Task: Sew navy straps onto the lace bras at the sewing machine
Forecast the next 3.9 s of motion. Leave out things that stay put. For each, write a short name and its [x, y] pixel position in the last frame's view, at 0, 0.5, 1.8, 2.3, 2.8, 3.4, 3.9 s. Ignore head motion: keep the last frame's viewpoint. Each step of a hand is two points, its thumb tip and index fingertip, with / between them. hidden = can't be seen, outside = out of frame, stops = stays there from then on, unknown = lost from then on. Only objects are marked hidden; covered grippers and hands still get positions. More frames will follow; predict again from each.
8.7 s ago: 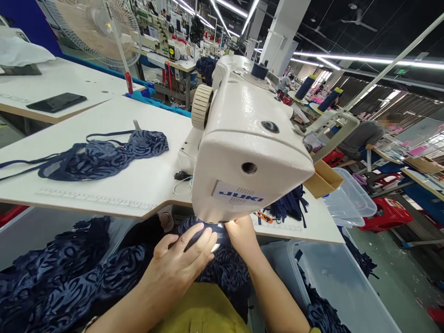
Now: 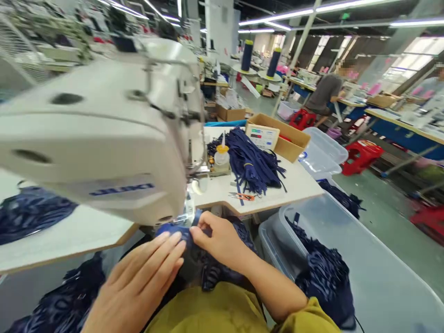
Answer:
navy lace bra: [212, 264] [197, 267] [186, 266] [192, 267] [205, 261] [179, 266] [193, 267]
navy bra strap: [197, 218] hidden hidden hidden hidden [177, 281] hidden
left hand: [176, 265]/[185, 245] [174, 260]/[180, 237] [172, 258]/[171, 234] [172, 257]/[171, 235] [177, 255]/[177, 234] [100, 266]/[101, 255] [169, 267]/[180, 242]
right hand: [193, 230]/[199, 234] [195, 223]/[184, 216] [192, 219]/[189, 229] [193, 219]/[187, 226] [208, 229]/[209, 233] [182, 231]/[183, 236] [194, 219]/[192, 216]

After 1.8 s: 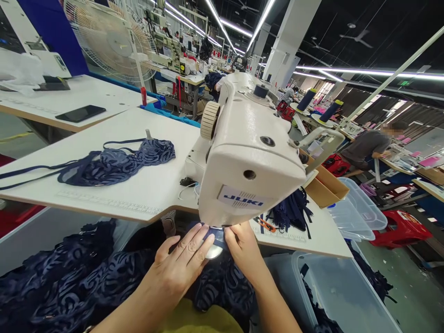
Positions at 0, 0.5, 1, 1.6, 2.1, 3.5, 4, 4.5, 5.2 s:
navy lace bra: [217, 273] [221, 277] [227, 276] [210, 269] [222, 277] hidden [228, 269] [226, 277] [226, 281]
navy bra strap: hidden hidden hidden hidden hidden hidden hidden [294, 210] [234, 226]
left hand: [207, 259]/[217, 236] [207, 258]/[212, 236] [212, 258]/[216, 237] [151, 237]/[156, 228] [201, 266]/[218, 247] unknown
right hand: [228, 228]/[223, 236] [228, 228]/[220, 233] [231, 242]/[229, 247] [220, 236]/[218, 241] [229, 228]/[228, 225] [290, 200]/[287, 201] [294, 208]/[293, 209] [299, 197]/[295, 202] [227, 230]/[230, 236]

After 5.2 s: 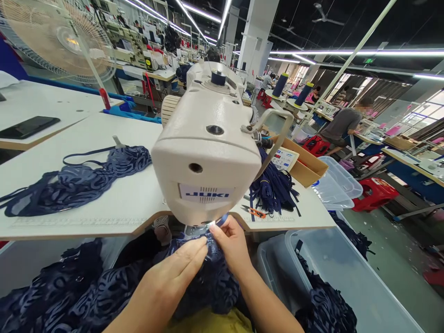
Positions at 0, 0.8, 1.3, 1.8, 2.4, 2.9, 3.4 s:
navy lace bra: [216, 276] [215, 274] [217, 271] [221, 270] stops
left hand: [188, 268]/[208, 250] [189, 267]/[212, 251] [196, 260]/[214, 246] [199, 259]/[213, 244] [209, 248]/[213, 233] [209, 248]/[213, 232] [209, 249]/[208, 233]
right hand: [213, 227]/[218, 232] [212, 224]/[215, 218] [215, 219]/[215, 220] [211, 220]/[211, 222] [206, 208]/[199, 198] [208, 209]/[204, 198] [208, 210]/[200, 201]

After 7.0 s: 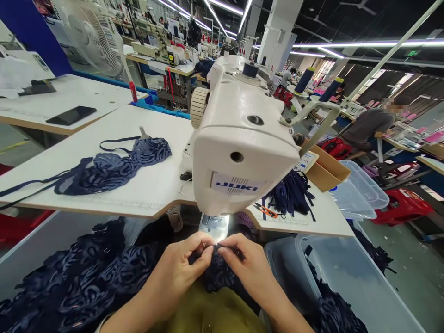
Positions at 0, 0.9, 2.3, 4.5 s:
navy lace bra: [221, 272] [229, 271] [219, 272] [230, 259]
navy bra strap: [216, 248] [222, 257] [244, 266] hidden
left hand: [212, 249]/[213, 252] [212, 267]/[213, 275] [217, 260]/[219, 257] [216, 246]/[224, 234]
right hand: [221, 253]/[217, 250] [226, 246]/[223, 242] [229, 257]/[224, 264] [229, 210]/[226, 216]

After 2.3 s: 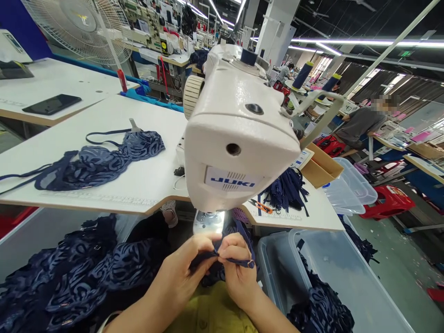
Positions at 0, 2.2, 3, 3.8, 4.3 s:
navy lace bra: [214, 268] [225, 255] [215, 266] [216, 261] [224, 255]
navy bra strap: [239, 262] hidden [236, 243] [229, 216] hidden
left hand: [212, 257]/[214, 253] [210, 242]/[220, 230] [206, 245]/[215, 236] [196, 253]/[216, 237] [209, 239]/[220, 226]
right hand: [224, 253]/[219, 261] [224, 207]/[221, 213] [222, 246]/[219, 246] [219, 225]/[217, 221] unknown

